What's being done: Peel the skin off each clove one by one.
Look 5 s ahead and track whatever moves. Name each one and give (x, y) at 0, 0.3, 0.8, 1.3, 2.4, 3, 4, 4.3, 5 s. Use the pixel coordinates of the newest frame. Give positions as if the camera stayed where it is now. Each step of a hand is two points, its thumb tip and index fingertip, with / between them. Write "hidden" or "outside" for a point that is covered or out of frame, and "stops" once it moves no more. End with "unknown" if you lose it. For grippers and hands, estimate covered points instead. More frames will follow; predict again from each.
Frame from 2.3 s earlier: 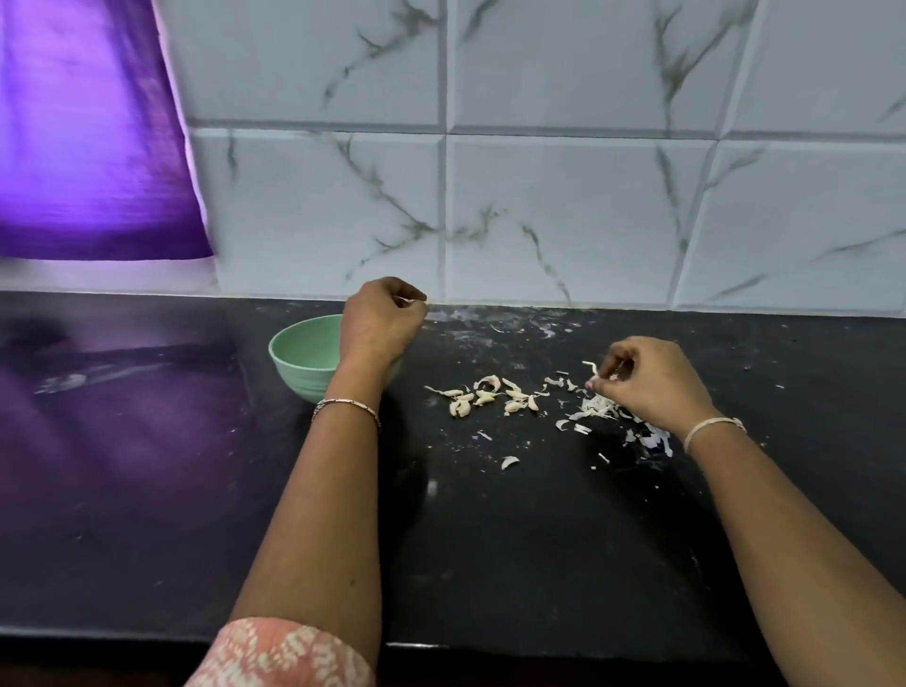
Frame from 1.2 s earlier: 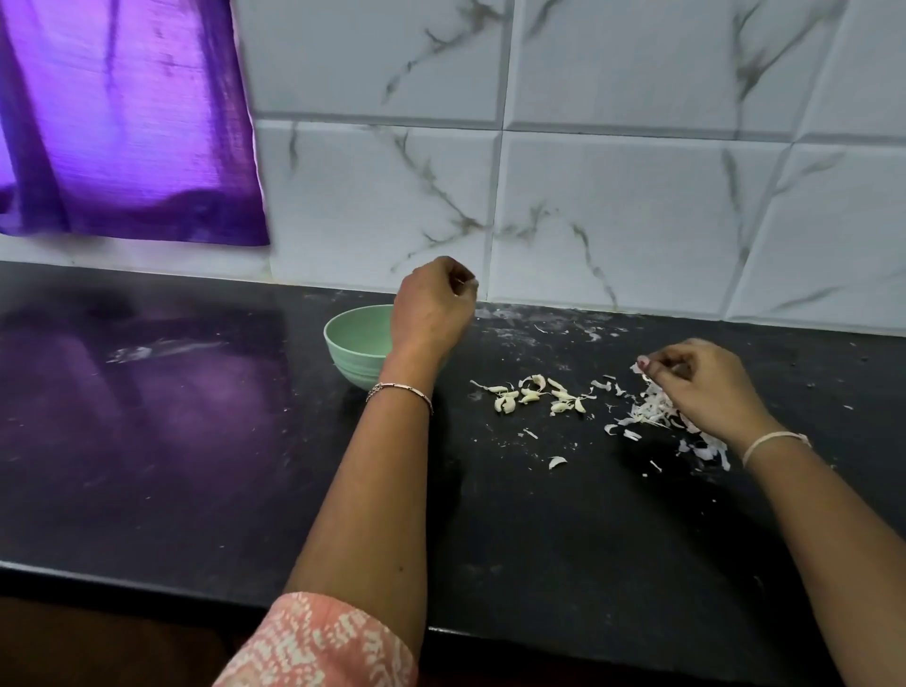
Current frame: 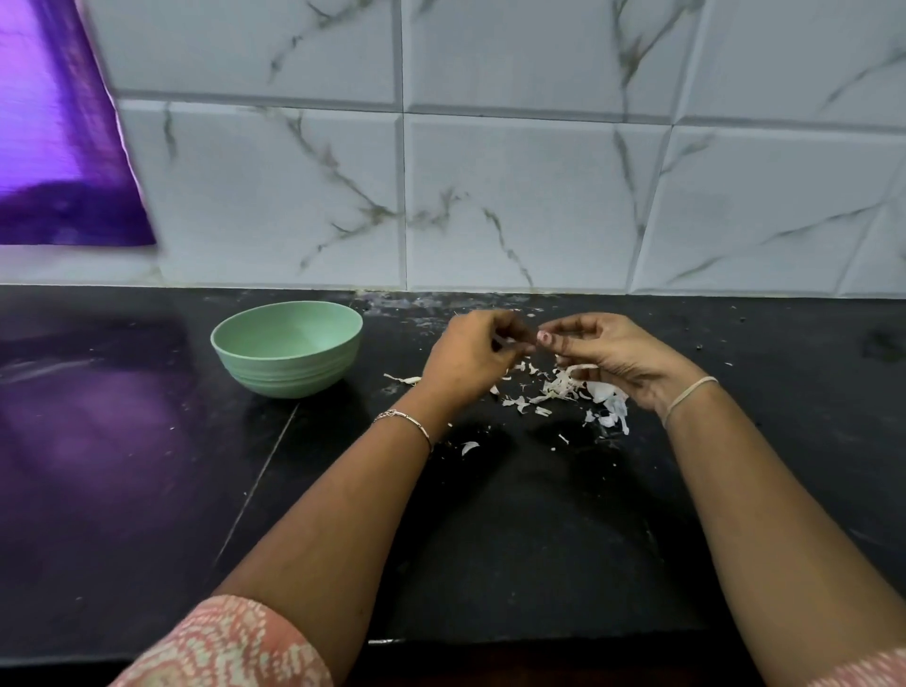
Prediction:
small curved garlic clove: hidden hidden hidden (463, 358) (463, 358) (544, 337) (482, 351) stops
pile of papery garlic skins: (587, 395) (574, 399) (585, 373) (557, 342) stops
left hand: (528, 346)/(532, 336) (490, 334)/(496, 315) (471, 348)/(474, 337) (440, 365)/(438, 342) (409, 372)/(433, 360) (482, 365)/(493, 366) (479, 361)/(478, 345) (478, 359)/(476, 353) (474, 354)/(473, 352)
right hand: (538, 343)/(536, 335) (531, 353)/(519, 345) (491, 418)/(503, 365) (487, 376)/(475, 350) (490, 368)/(473, 334) (539, 343)/(536, 320) (486, 357)/(486, 344) (481, 363)/(485, 346) (472, 364)/(480, 345)

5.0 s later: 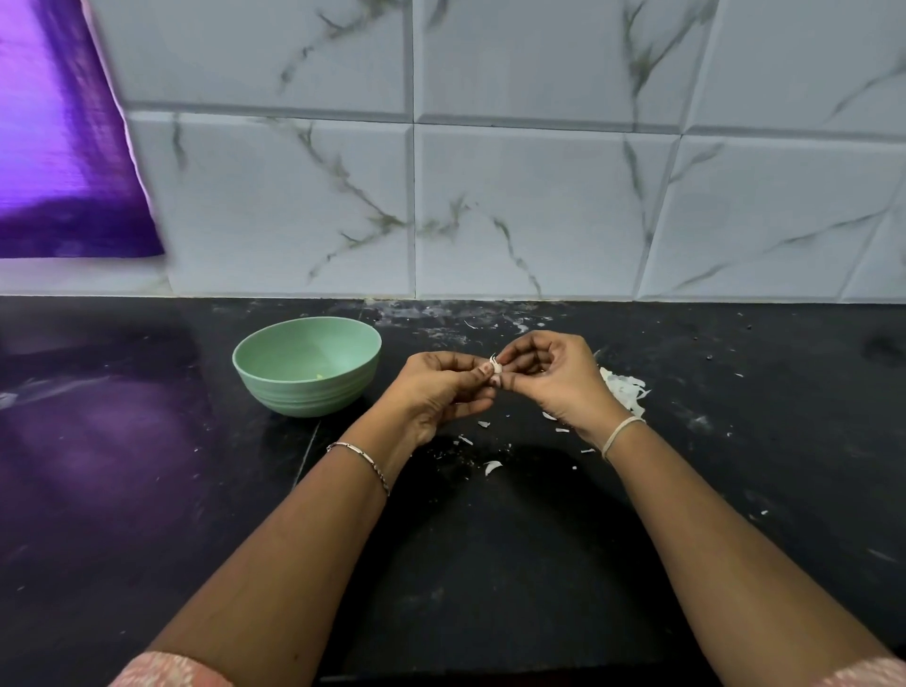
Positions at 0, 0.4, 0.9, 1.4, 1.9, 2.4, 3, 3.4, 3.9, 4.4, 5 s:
small curved garlic clove: (495, 367) (495, 369) (492, 367) (521, 370) (555, 349) (535, 357) (538, 370) (529, 375) (524, 382) (521, 394) (518, 406)
left hand: (495, 373)/(494, 372) (492, 369)/(493, 370) (490, 368)/(484, 370) (446, 386)/(468, 385) (458, 366)/(473, 363) (525, 374)/(534, 346) (479, 382)/(482, 378) (479, 373)/(491, 368) (489, 379)/(500, 365) (488, 394)/(510, 387) (493, 386)/(488, 375)
right hand: (492, 383)/(499, 364) (492, 381)/(495, 364) (489, 378)/(493, 362) (517, 371)/(512, 370) (546, 346)/(567, 357) (530, 359)/(541, 374) (535, 363)/(534, 366) (521, 384)/(520, 376) (517, 372)/(521, 380) (527, 390)/(534, 388) (529, 372)/(507, 371)

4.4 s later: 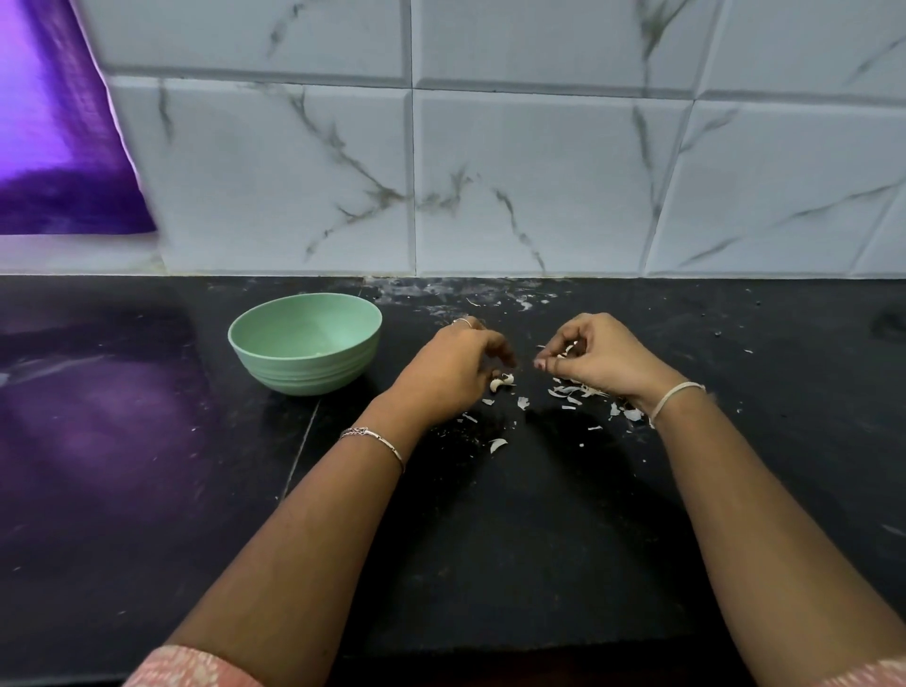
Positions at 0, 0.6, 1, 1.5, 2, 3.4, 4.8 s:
left hand: (493, 371)/(515, 363) (498, 363)/(493, 351) (509, 360)/(503, 345) (445, 314)/(448, 301) (441, 301)/(444, 292) (495, 321)/(495, 315) (498, 322)/(507, 309)
right hand: (532, 367)/(540, 365) (535, 348)/(512, 348) (507, 358)/(511, 354) (514, 304)/(518, 303) (489, 368)/(499, 370) (513, 321)/(515, 310) (509, 325)/(508, 327)

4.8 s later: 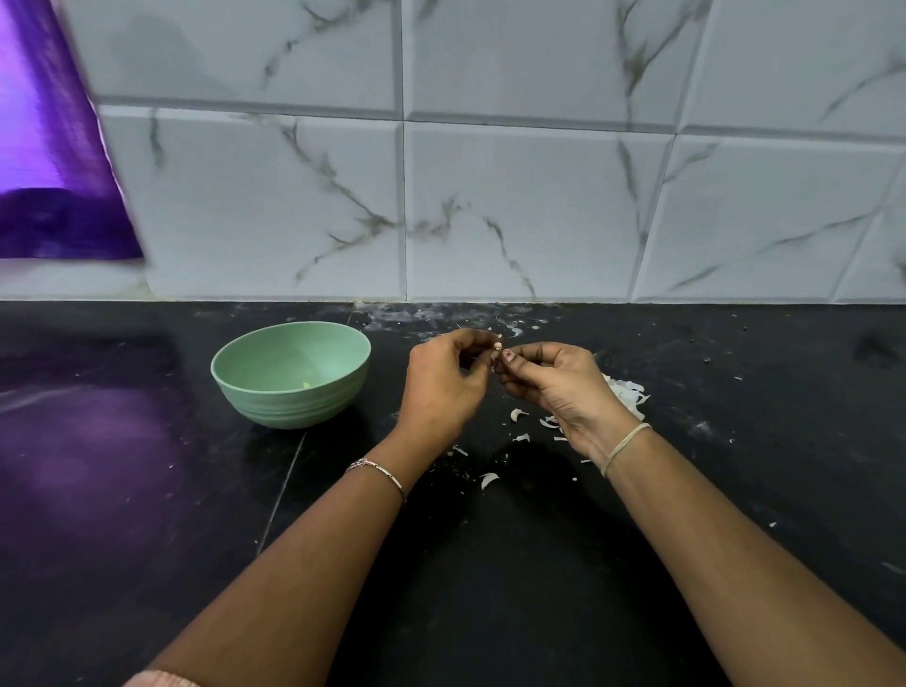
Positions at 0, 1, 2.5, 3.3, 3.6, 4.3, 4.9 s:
pale garlic clove: (497, 347) (504, 360) (504, 350) (504, 363) (499, 359) (494, 354) (505, 367)
left hand: (488, 352)/(497, 339) (508, 368)/(501, 356) (506, 356)/(498, 347) (496, 361)/(505, 356) (490, 356)/(493, 350) (497, 361)/(498, 347) (508, 378)/(502, 365)
right hand: (499, 355)/(498, 357) (511, 351)/(503, 358) (515, 348)/(514, 351) (516, 365)/(512, 363) (513, 366)/(508, 364) (565, 364)/(548, 353) (579, 381)/(586, 383)

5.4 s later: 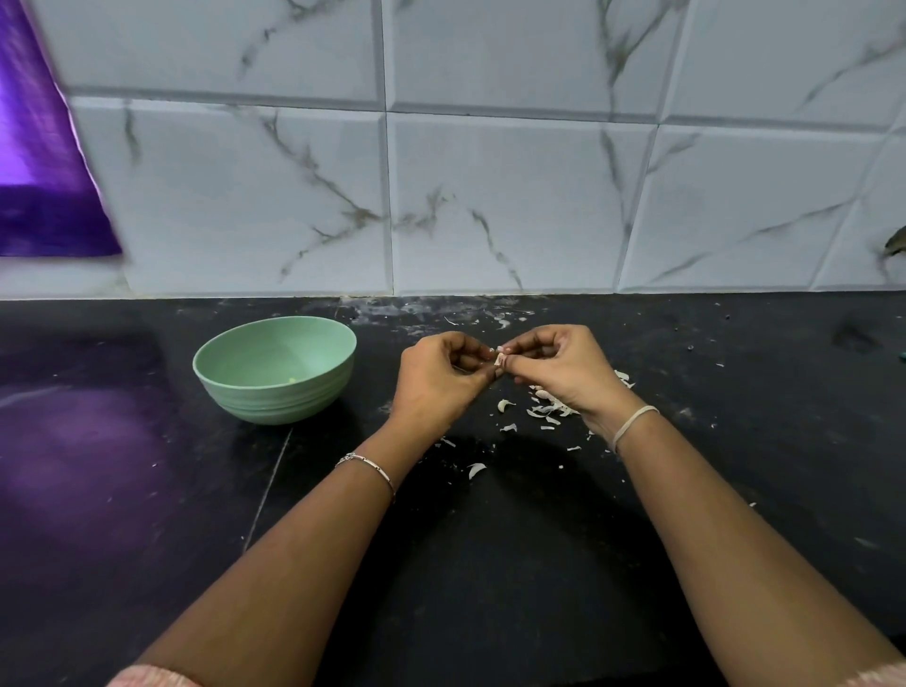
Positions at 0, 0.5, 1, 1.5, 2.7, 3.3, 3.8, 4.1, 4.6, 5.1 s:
pale garlic clove: (500, 360) (501, 357) (502, 358) (498, 349) (495, 349) (477, 338) (458, 333) (437, 324) (400, 308) (449, 340)
left hand: (500, 369)/(492, 360) (499, 367)/(497, 359) (503, 370)/(495, 353) (491, 359)/(495, 339) (494, 355)/(493, 339) (482, 341)/(477, 330) (448, 323)/(453, 325) (357, 276)/(364, 282) (401, 311)/(393, 303) (442, 339)/(452, 332)
right hand: (502, 365)/(503, 357) (501, 361)/(505, 358) (505, 365)/(508, 363) (500, 349)/(501, 345) (498, 344)/(500, 345) (536, 353)/(540, 356) (556, 367)/(557, 372) (529, 368)/(513, 365) (434, 341)/(424, 326) (449, 345)/(452, 343)

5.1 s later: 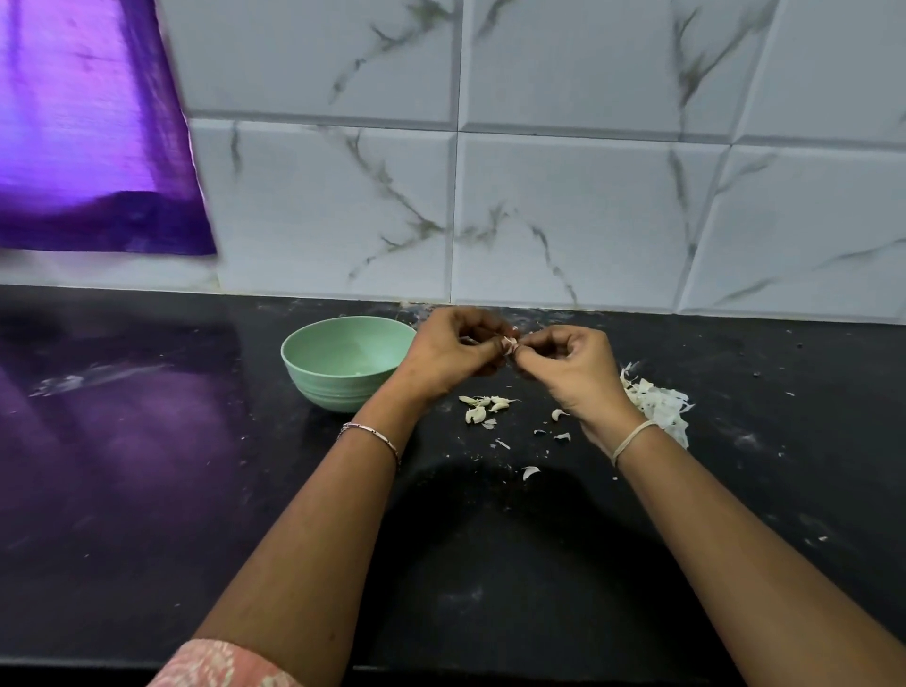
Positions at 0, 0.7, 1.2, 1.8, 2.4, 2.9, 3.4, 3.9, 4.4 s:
pale garlic clove: (510, 346) (519, 347) (528, 345) (528, 351) (524, 336) (533, 344) stops
left hand: (503, 345)/(514, 338) (506, 351)/(526, 332) (518, 351)/(537, 331) (519, 353)/(537, 337) (511, 344)/(521, 334) (521, 348)/(529, 336) (530, 344)/(534, 337) (528, 339)/(524, 339) (529, 342)/(526, 339)
right hand: (509, 351)/(513, 349) (518, 352)/(521, 350) (524, 347)/(530, 350) (528, 355)/(535, 362) (528, 341)/(530, 348) (533, 348)/(534, 355) (540, 344)/(537, 350) (528, 348)/(530, 346) (536, 346)/(538, 347)

